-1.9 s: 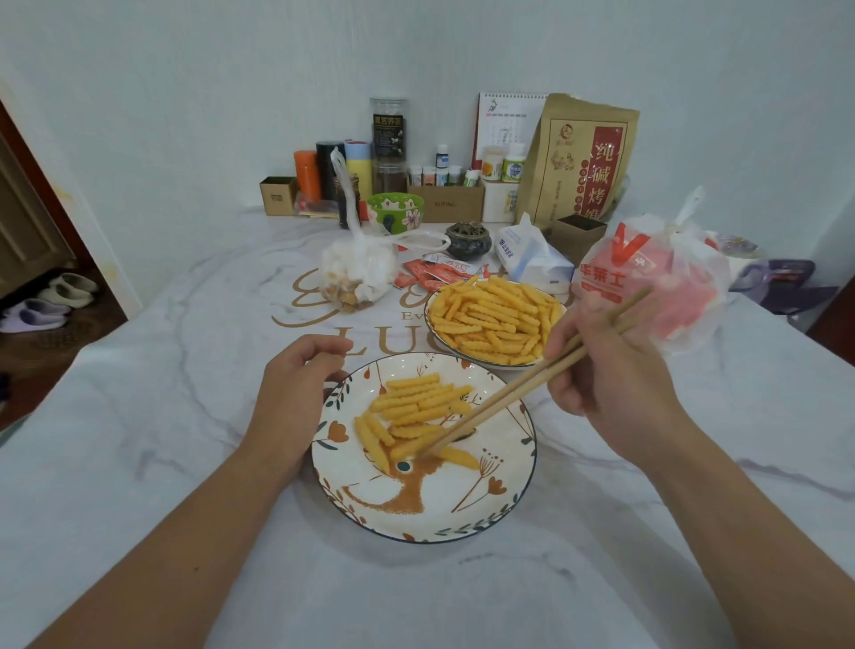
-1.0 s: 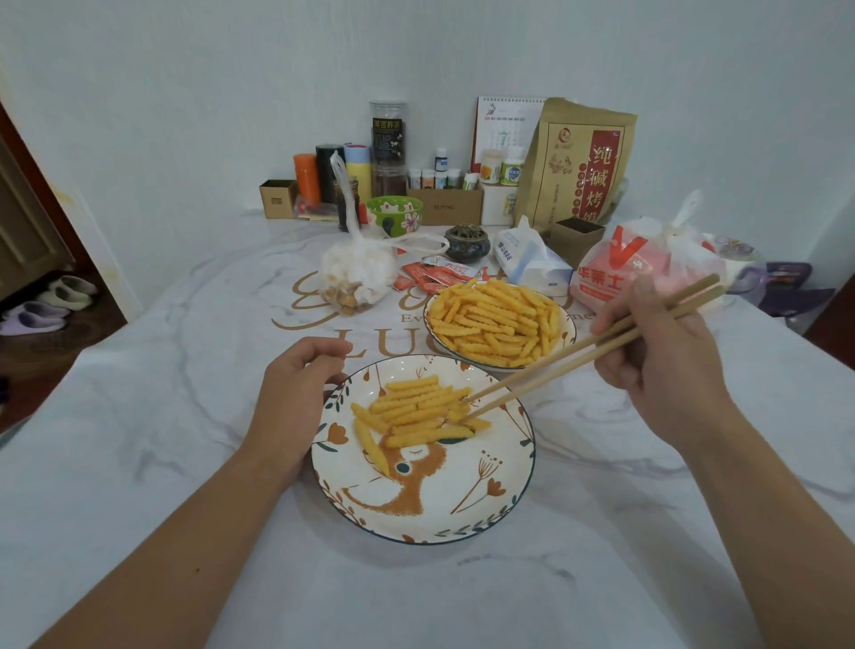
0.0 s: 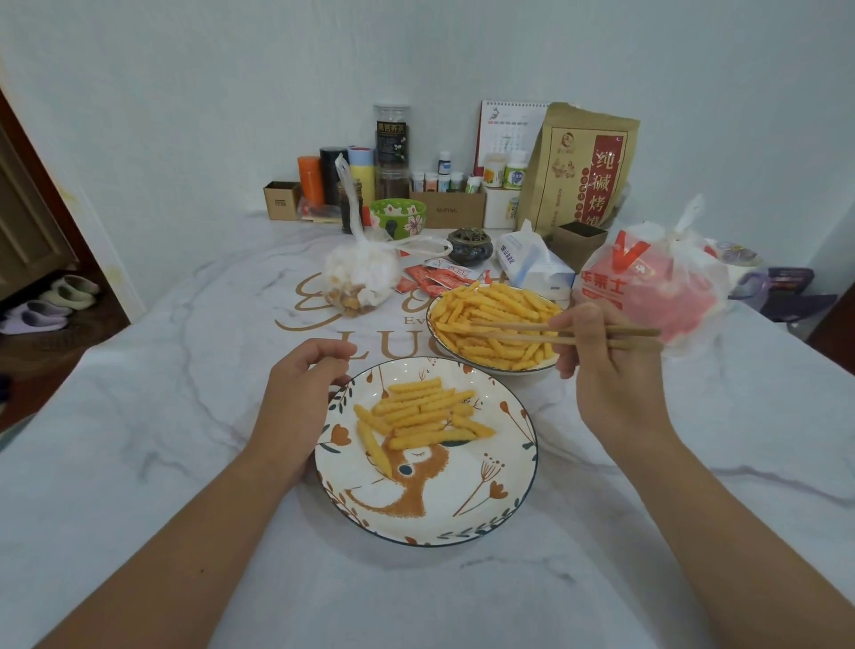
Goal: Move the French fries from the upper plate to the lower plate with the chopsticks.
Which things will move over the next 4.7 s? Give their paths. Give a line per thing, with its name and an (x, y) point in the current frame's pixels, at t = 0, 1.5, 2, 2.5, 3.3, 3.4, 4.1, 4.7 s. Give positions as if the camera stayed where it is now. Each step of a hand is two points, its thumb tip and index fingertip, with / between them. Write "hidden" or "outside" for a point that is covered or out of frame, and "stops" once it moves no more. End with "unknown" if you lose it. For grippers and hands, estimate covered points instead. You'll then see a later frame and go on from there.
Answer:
pair of wooden chopsticks: (561, 333) (546, 338) (596, 351) (613, 349) (565, 336) (574, 334) (505, 375) (588, 333)
pale French fry: hidden hidden (445, 418) (471, 456) stops
right hand: (590, 296)/(551, 326) (561, 303)/(530, 330) (676, 262)/(616, 327) (653, 268)/(635, 321) (583, 302)/(553, 330) (601, 296)/(564, 327) (527, 324)/(507, 363) (619, 289)/(579, 319)

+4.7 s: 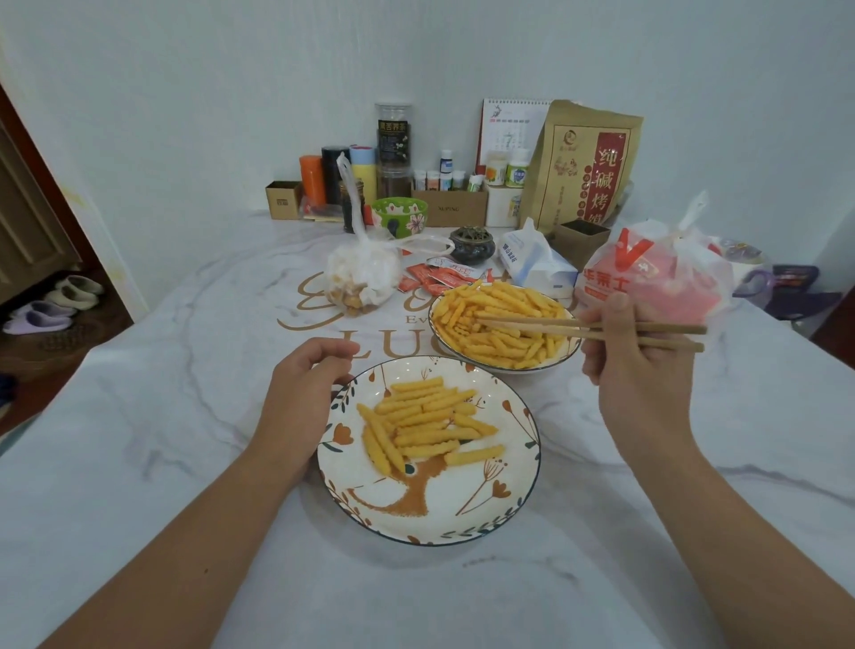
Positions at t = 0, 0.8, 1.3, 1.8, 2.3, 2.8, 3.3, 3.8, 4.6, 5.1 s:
pair of wooden chopsticks: (590, 332) (618, 323) (642, 320) (617, 330) (515, 381) (507, 387) (590, 330) (611, 332) (586, 335) (571, 344)
golden French fry: hidden hidden hidden (528, 325) (361, 434) (363, 456) stops
short French fry: hidden hidden hidden hidden hidden hidden hidden hidden (494, 338) (419, 368)
right hand: (622, 288)/(582, 318) (642, 282)/(604, 304) (683, 276)/(635, 312) (644, 275)/(600, 308) (587, 296)/(539, 365) (542, 323)/(514, 377) (629, 283)/(578, 318) (654, 278)/(597, 317) (616, 289)/(574, 324) (638, 289)/(597, 331)

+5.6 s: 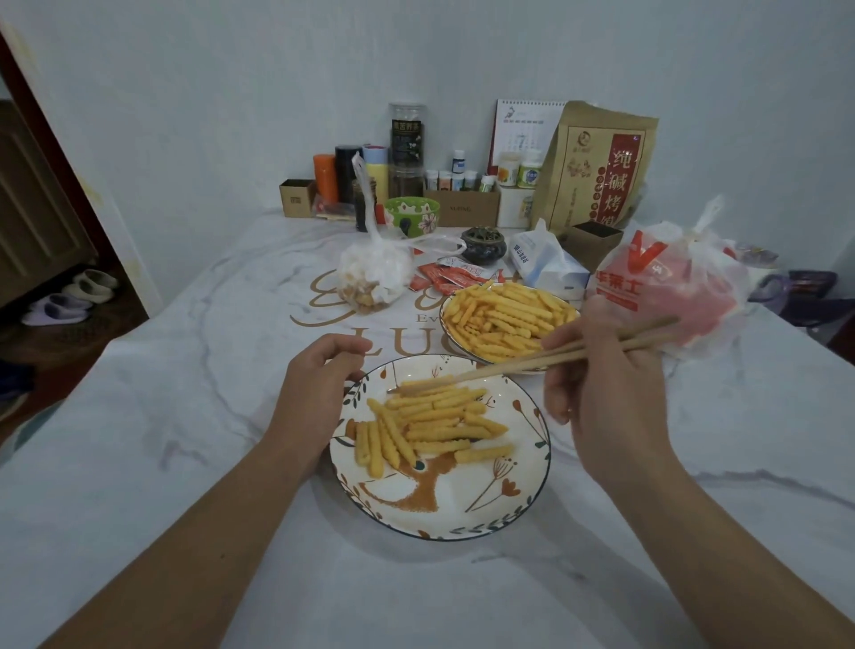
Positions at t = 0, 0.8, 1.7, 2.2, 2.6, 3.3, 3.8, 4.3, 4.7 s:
pair of wooden chopsticks: (537, 360) (602, 340) (620, 341) (589, 369) (572, 388) (607, 368) (611, 370) (628, 347) (637, 333)
pale French fry: (484, 454) (484, 454) (484, 454) (459, 468) (454, 470) (456, 450) stops
golden French fry: hidden (506, 346) (477, 394) (493, 467) (493, 467) (493, 467) (490, 446) (497, 425) (497, 425)
right hand: (592, 297)/(546, 348) (628, 289)/(589, 320) (683, 274)/(645, 322) (635, 285)/(600, 349) (620, 302)/(600, 355) (665, 285)/(639, 339) (676, 276)/(645, 334) (697, 277)/(676, 322) (667, 282)/(633, 315)

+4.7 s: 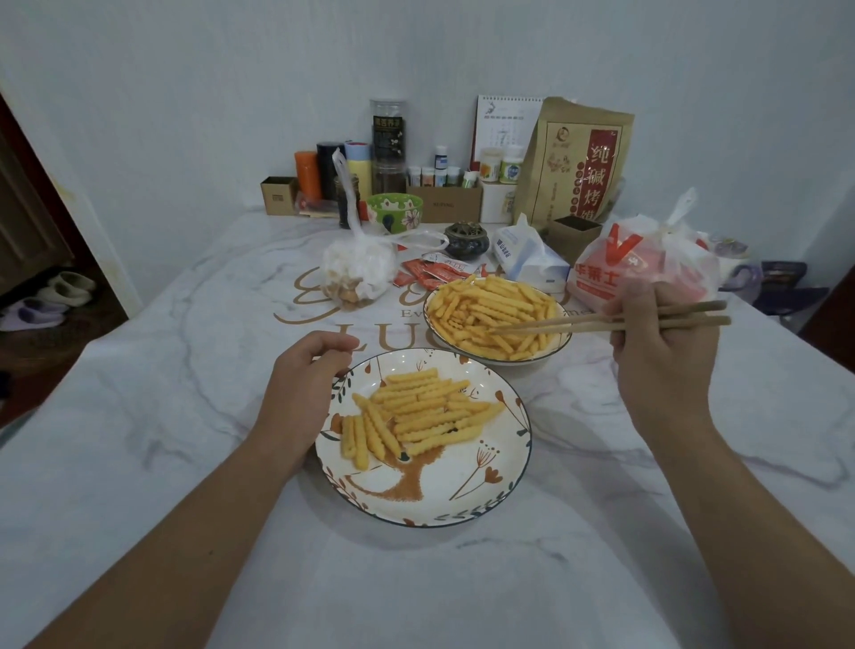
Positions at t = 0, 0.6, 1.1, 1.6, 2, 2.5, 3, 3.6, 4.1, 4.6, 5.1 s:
pair of wooden chopsticks: (611, 321) (622, 324) (635, 307) (601, 321) (607, 322) (525, 346) (595, 318) (544, 338) (529, 344) (601, 308) (558, 332)
short French fry: (500, 335) (482, 369) (483, 391) stops
small French fry: hidden hidden hidden hidden (497, 333) (400, 371) stops
left hand: (339, 359)/(360, 350) (339, 357)/(359, 348) (339, 359)/(359, 348) (338, 359)/(360, 348) (339, 359)/(360, 348) (333, 343)/(360, 346) (335, 342)/(360, 347) (334, 342)/(359, 346) (333, 346)/(359, 346) (335, 351)/(360, 347) (338, 352)/(362, 348)
right hand: (638, 272)/(606, 304) (697, 255)/(633, 305) (688, 257)/(643, 294) (632, 271)/(593, 307) (655, 273)/(602, 312) (576, 296)/(531, 337) (632, 272)/(595, 304) (556, 304)/(535, 328) (529, 320)/(520, 337) (643, 278)/(597, 300) (578, 298)/(547, 322)

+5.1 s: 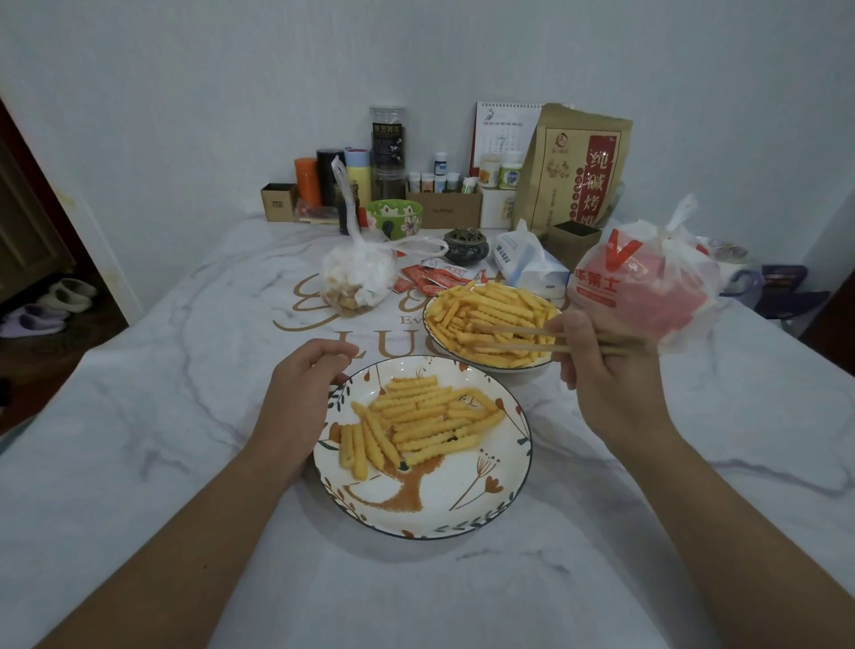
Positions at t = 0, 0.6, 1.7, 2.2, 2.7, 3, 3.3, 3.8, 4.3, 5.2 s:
pair of wooden chopsticks: (558, 340) (587, 315) (538, 384) (633, 319) (625, 327) (543, 380) (539, 373) (534, 385) (492, 411) (579, 334)
extra-long French fry: (481, 339) (456, 348) (435, 461) stops
thick French fry: hidden hidden hidden hidden (516, 339) (391, 467) (394, 484) (382, 496) (374, 492) (371, 483)
right hand: (578, 306)/(547, 329) (671, 281)/(624, 304) (574, 302)/(560, 354) (676, 273)/(641, 308) (670, 272)/(617, 309) (605, 282)/(574, 348) (575, 295)/(565, 351) (575, 297)/(563, 355) (541, 315)/(524, 373) (619, 286)/(574, 323)

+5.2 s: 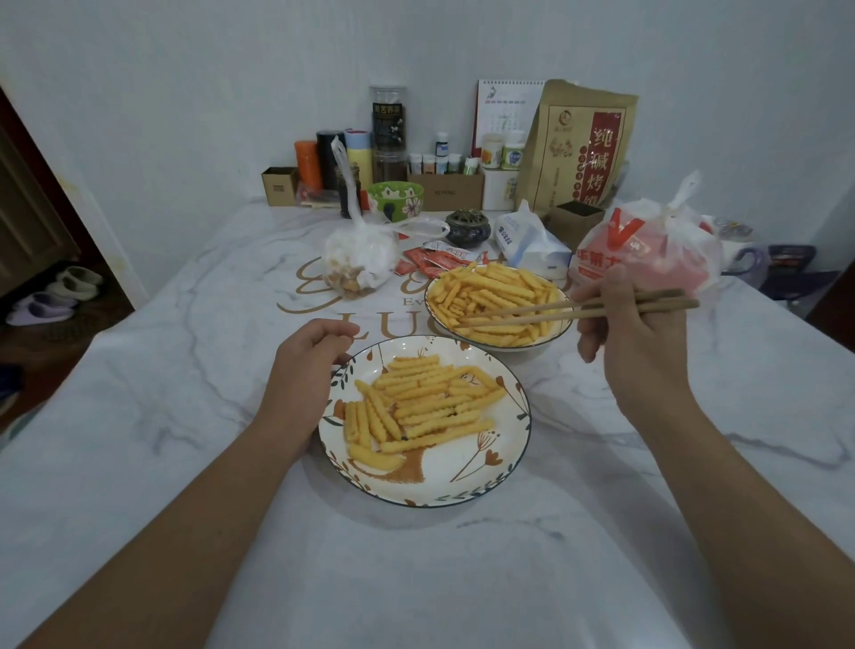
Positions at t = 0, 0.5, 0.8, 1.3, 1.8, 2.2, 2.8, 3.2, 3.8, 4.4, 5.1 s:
pair of wooden chopsticks: (577, 310) (590, 317) (571, 357) (558, 359) (600, 302) (614, 305) (615, 321) (608, 332) (590, 304) (602, 302) (650, 309)
short French fry: (473, 322) (454, 365) (460, 453) (432, 454) (425, 457) stops
golden French fry: hidden hidden hidden hidden hidden (514, 324) (473, 398) (472, 437) stops
golden French fry: hidden hidden hidden hidden hidden hidden hidden hidden hidden (487, 322) (497, 407)
right hand: (617, 262)/(573, 299) (644, 254)/(613, 298) (599, 269)/(587, 330) (583, 280)/(575, 331) (644, 257)/(612, 290) (642, 255)/(609, 287) (685, 225)/(641, 291) (643, 244)/(626, 300) (625, 258)/(591, 292) (655, 248)/(606, 289) (687, 220)/(663, 277)

